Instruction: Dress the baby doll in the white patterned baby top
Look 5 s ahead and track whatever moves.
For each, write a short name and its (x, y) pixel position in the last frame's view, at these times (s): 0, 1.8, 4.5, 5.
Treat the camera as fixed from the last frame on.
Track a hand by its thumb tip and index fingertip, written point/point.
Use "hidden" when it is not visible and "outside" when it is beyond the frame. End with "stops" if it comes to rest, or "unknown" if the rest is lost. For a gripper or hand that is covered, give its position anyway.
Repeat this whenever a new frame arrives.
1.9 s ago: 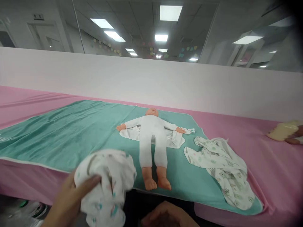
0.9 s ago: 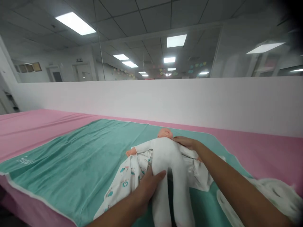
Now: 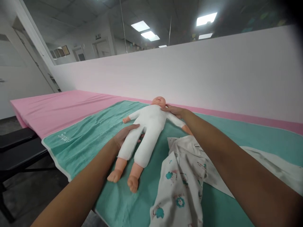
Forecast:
white baby top with teal print: (218, 173) (227, 192) hidden hidden
left hand: (140, 125)/(145, 128) (201, 149)/(181, 139) outside (255, 176)/(255, 176)
right hand: (162, 108)/(161, 105) (279, 192)/(256, 173) unknown

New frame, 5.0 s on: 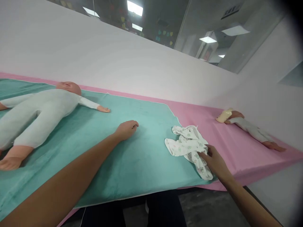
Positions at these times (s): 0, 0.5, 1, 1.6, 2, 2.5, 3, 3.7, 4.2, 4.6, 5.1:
white baby pants with green print: (190, 147) (156, 91) (150, 123) (162, 137) (171, 124) (176, 124) stops
white baby top with green print: (197, 144) (197, 144) (197, 144) (197, 144) (197, 144) (190, 148) (126, 123) (129, 135) (129, 130) (127, 122) (122, 144)
left hand: (137, 126)/(138, 127) (138, 121)/(144, 119) (120, 108)/(123, 108) (131, 120)/(138, 123) (134, 123)/(138, 124) (137, 126)/(142, 126) (125, 117)/(129, 111) (139, 133)/(139, 134) (126, 111)/(126, 114) (111, 97)/(111, 101) (3, 82)/(19, 81)
right hand: (199, 151)/(203, 146) (176, 97)/(167, 97) unknown

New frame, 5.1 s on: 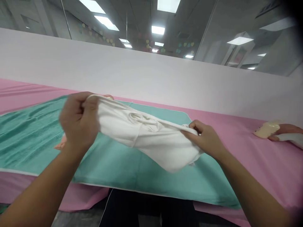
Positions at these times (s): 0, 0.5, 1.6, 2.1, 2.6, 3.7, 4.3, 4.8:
white baby top with green print: (147, 134) (161, 178) outside (147, 165) (155, 164) (153, 136) (152, 131) (153, 124)
left hand: (97, 101)/(100, 100) (157, 170)/(158, 164) (130, 156)/(131, 159) (90, 139)/(98, 137) (118, 135)/(110, 140) (148, 129)/(145, 124) (146, 123)/(148, 114) (141, 121)/(147, 112)
right hand: (185, 133)/(191, 134) (179, 166)/(177, 173) unknown

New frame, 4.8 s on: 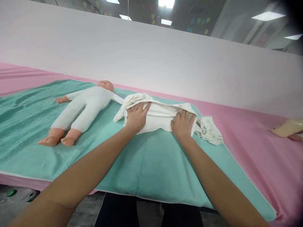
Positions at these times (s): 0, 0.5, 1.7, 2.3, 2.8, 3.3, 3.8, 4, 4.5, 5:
white baby top with green print: (159, 117) (147, 112) (154, 130) (155, 128) (155, 129) (155, 131) (153, 124) (154, 125) (147, 123) (146, 125)
left hand: (144, 113)/(151, 102) (152, 120)/(155, 116) (132, 129)/(144, 114) (139, 117)/(142, 111) (142, 116)/(141, 112) (143, 118)/(142, 114) (140, 116)/(141, 109) (139, 114)/(141, 112) (120, 114)/(119, 113) (140, 119)/(141, 116)
right hand: (174, 120)/(178, 113) (155, 135)/(154, 133) (168, 141)/(176, 134) (189, 119)/(188, 118) (182, 124)/(177, 125) (191, 118)/(189, 114) (175, 115)/(176, 117) (174, 115)/(176, 115) (146, 132)/(145, 126) (151, 118)/(153, 118)

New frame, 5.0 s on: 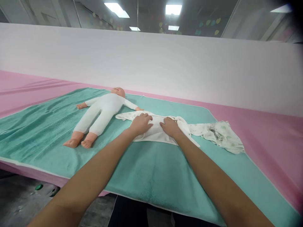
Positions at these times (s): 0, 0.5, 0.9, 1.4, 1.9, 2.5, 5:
baby doll with white cloth body: (109, 104) (109, 104) (109, 104) (109, 104) (109, 104) (109, 104) (165, 124)
white baby top with green print: (157, 129) (153, 127) (156, 124) (154, 124) (157, 127) (160, 128) (186, 136)
left hand: (151, 123)/(151, 120) (144, 119)/(147, 114) (163, 146)/(163, 135) (169, 139)/(167, 140) (165, 131)/(163, 135) (139, 138)/(140, 139) (151, 119)/(149, 117)
right hand: (161, 122)/(164, 123) (158, 120)/(163, 116) (164, 118)/(164, 120) (167, 118)/(164, 118) (160, 121)/(161, 120) (153, 138)/(151, 131) unknown

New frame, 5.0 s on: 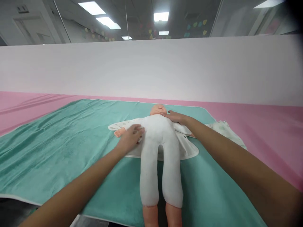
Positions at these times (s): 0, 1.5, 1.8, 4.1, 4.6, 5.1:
baby doll with white cloth body: (159, 131) (159, 136) (160, 135) (151, 134) (168, 143) (144, 128)
white baby top with green print: (182, 143) (144, 142) (140, 141) (180, 145) (199, 155) (176, 143)
left hand: (143, 128)/(142, 126) (135, 127)/(137, 125) (129, 120)/(131, 122) (137, 125)/(136, 128) (161, 122)/(161, 125) (174, 125)/(179, 119)

